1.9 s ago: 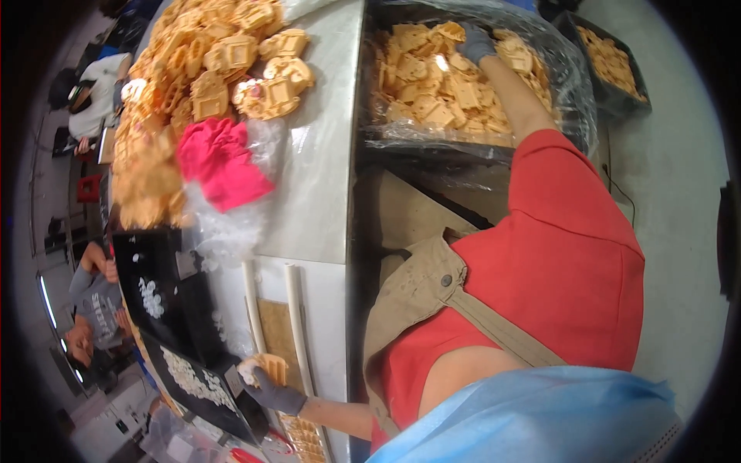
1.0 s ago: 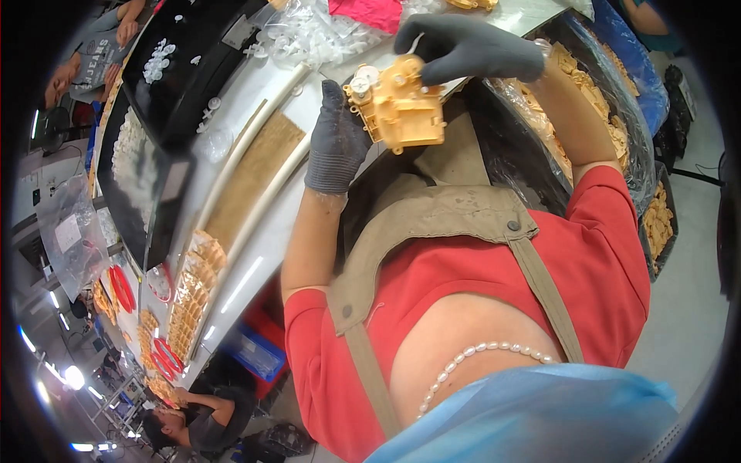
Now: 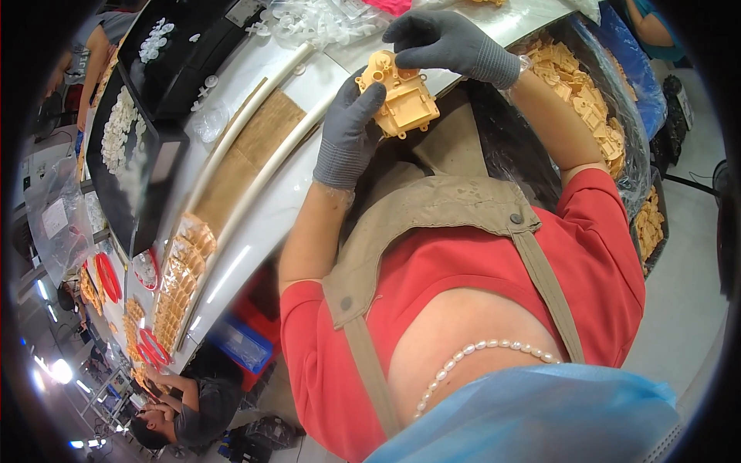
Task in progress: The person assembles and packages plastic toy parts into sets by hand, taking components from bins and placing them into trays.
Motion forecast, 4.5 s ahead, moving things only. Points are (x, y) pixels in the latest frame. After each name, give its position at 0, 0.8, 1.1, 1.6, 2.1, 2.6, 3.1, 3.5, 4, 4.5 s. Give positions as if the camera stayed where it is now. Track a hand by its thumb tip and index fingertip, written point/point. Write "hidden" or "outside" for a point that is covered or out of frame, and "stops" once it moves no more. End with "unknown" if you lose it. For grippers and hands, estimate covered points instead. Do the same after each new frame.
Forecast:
orange toy housing with white gears: (394, 100) (375, 89) (373, 89) (372, 91) (337, 128) (239, 292) (247, 340) (253, 340) (220, 263) (257, 137)
orange toy housing cover: (401, 93) (402, 52) (410, 49) (376, 80) (358, 37) (200, 239) (149, 287) (142, 316) hidden hidden
left hand: (378, 82)/(385, 65) (314, 74)/(358, 57) (316, 75)/(355, 60) (318, 77)/(361, 57) (305, 119)/(321, 99) (217, 306)/(213, 274) (240, 353)/(232, 336) (246, 351)/(239, 336) (199, 278)/(203, 251) (237, 154)/(233, 127)
right hand: (401, 61)/(392, 38) (428, 55)/(400, 55) (430, 52)/(404, 51) (404, 83)/(390, 49) (384, 33)/(378, 14) (203, 218)/(198, 199) (145, 282)/(148, 272) (143, 302)/(145, 296) outside (592, 109)/(590, 110)

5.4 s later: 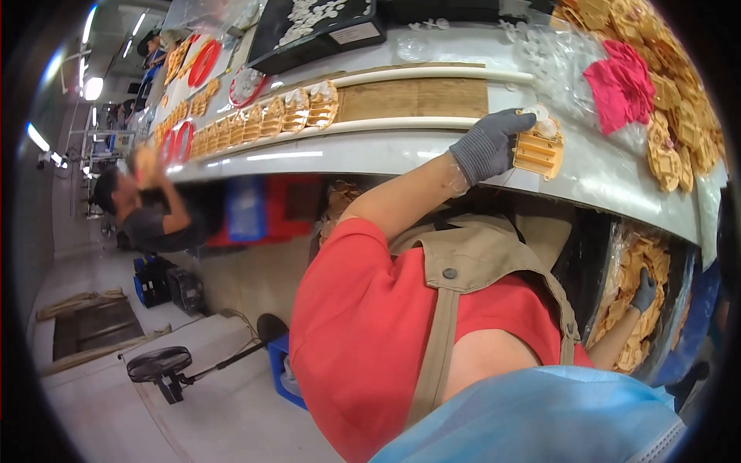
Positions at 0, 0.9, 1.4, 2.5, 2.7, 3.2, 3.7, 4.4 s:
orange toy housing with white gears: (538, 144) (485, 117) (496, 140) (511, 125) (502, 92) (558, 92) hidden hidden
orange toy housing cover: hidden (624, 181) (503, 139) (514, 123) (506, 91) (561, 91) hidden hidden
orange toy housing with white gears: (321, 104) (321, 104) (321, 104) (321, 104) (321, 104) (321, 104) (325, 94) (366, 96)
left hand: (530, 112)/(547, 117) (459, 85)/(490, 88) (463, 92)/(503, 109) (506, 121)/(507, 91) (480, 85)/(483, 53) (507, 93)/(504, 62) (345, 93)/(326, 83) (366, 81)/(344, 65)
right hand: (641, 268)/(650, 269) (632, 214)/(628, 200) (525, 159)/(524, 161) (539, 92)/(536, 88) (522, 110)/(544, 82) (573, 108)/(591, 91) unknown

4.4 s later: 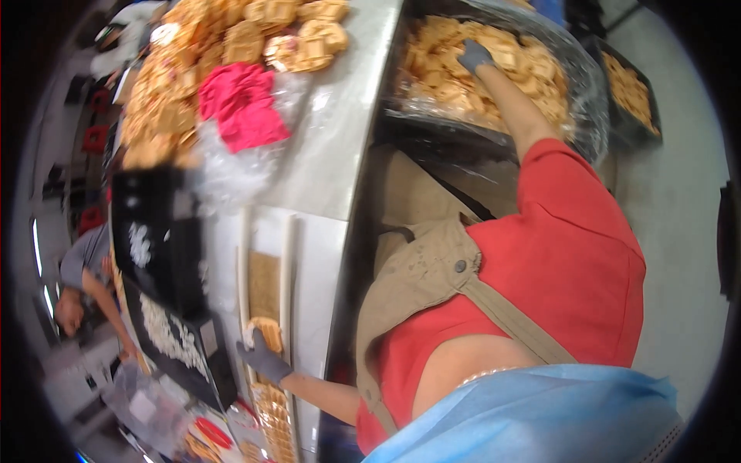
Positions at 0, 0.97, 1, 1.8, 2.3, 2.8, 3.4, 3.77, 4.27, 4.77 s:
orange toy housing with white gears: (265, 336) (310, 253) (312, 253) (310, 246) (292, 256) (284, 274) (287, 263) (299, 278) (267, 266) (246, 251)
orange toy housing cover: hidden (314, 158) (312, 182) (317, 229) (300, 237) (294, 253) (297, 245) (312, 262) (279, 245) (253, 228)
left hand: (253, 332)/(238, 342) (262, 249)/(289, 219) (261, 250)/(291, 217) (313, 231)/(285, 214) (315, 238)/(284, 225) (308, 243)/(269, 238) (321, 240)/(275, 232) (341, 261)/(281, 253) (298, 240)/(259, 236) (265, 243)/(234, 236)
right hand: (460, 51)/(464, 44) (340, 143)/(331, 133) (339, 157)/(328, 153) (300, 201)/(294, 194) (260, 207)/(285, 214) (242, 228)/(271, 227) (253, 191)/(275, 216) (273, 213)/(285, 237) (225, 197)/(249, 215) (276, 243)/(246, 210)

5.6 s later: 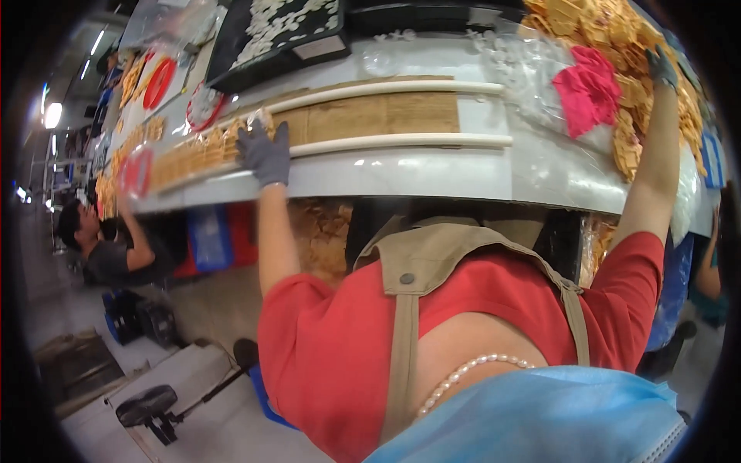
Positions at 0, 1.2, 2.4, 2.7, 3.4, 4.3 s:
orange toy housing with white gears: (259, 125) (330, 116) (509, 149) (487, 145) (534, 163) (546, 152)
orange toy housing cover: hidden hidden (478, 147) (467, 148) (503, 161) (509, 148)
left hand: (282, 124)/(249, 121) (298, 116)/(303, 105) (463, 125)/(472, 115) (460, 132)/(459, 115) (504, 174)/(505, 140) (505, 164)/(510, 129)
right hand: (643, 31)/(647, 23) (598, 211)/(604, 221) (494, 172)/(484, 167) (477, 178)/(474, 179) (541, 123)/(517, 139) (546, 112)/(525, 125)

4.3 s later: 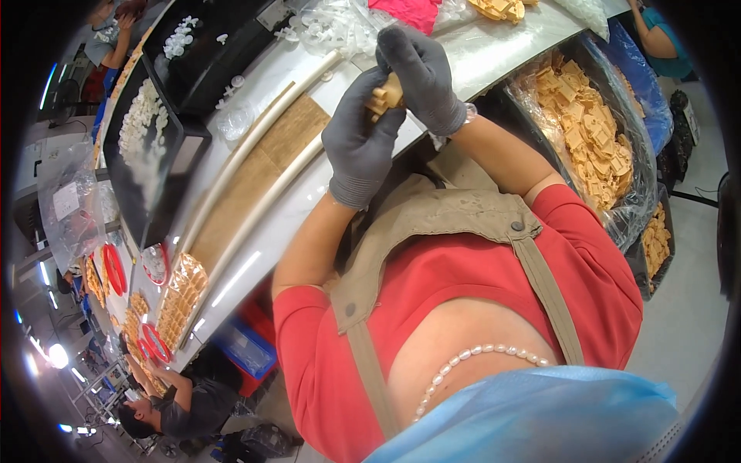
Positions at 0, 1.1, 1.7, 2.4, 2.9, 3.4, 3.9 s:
row of orange toy housings: (181, 299) (181, 299) (185, 302) (185, 308) (200, 263) (229, 212) (227, 223)
left hand: (397, 110)/(376, 73) (283, 161)/(266, 152) (174, 305)/(168, 317) (166, 319)/(160, 332) (177, 276)/(169, 293) (202, 246)/(188, 263) (208, 261)/(188, 274)

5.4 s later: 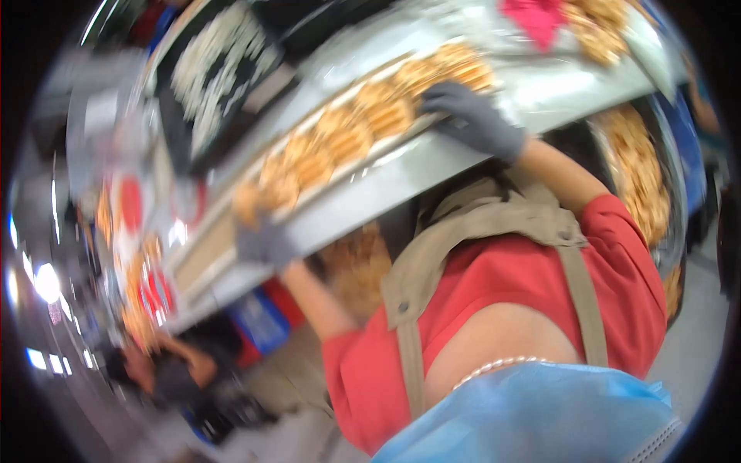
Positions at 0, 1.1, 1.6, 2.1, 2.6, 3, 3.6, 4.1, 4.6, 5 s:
small white plastic gear: hidden hidden hidden hidden (323, 52) (321, 54) (367, 31) (464, 52) hidden hidden
left hand: (254, 205)/(235, 217) (392, 118)/(381, 98) (416, 103)/(412, 84) (353, 158)/(352, 145) (328, 184)/(326, 175) (327, 186)/(324, 177) (375, 170)/(372, 158) (507, 139)/(499, 95) (499, 140)/(495, 101) (497, 139)/(493, 102)
right hand: (438, 125)/(424, 109) (451, 26)/(434, 5) (443, 23)/(436, 12) (458, 17)/(459, 17) (339, 59)/(343, 57) (337, 64)/(338, 65) (381, 29)/(380, 30) (469, 47)/(470, 47) (465, 39)/(474, 40) (428, 39)/(435, 27)

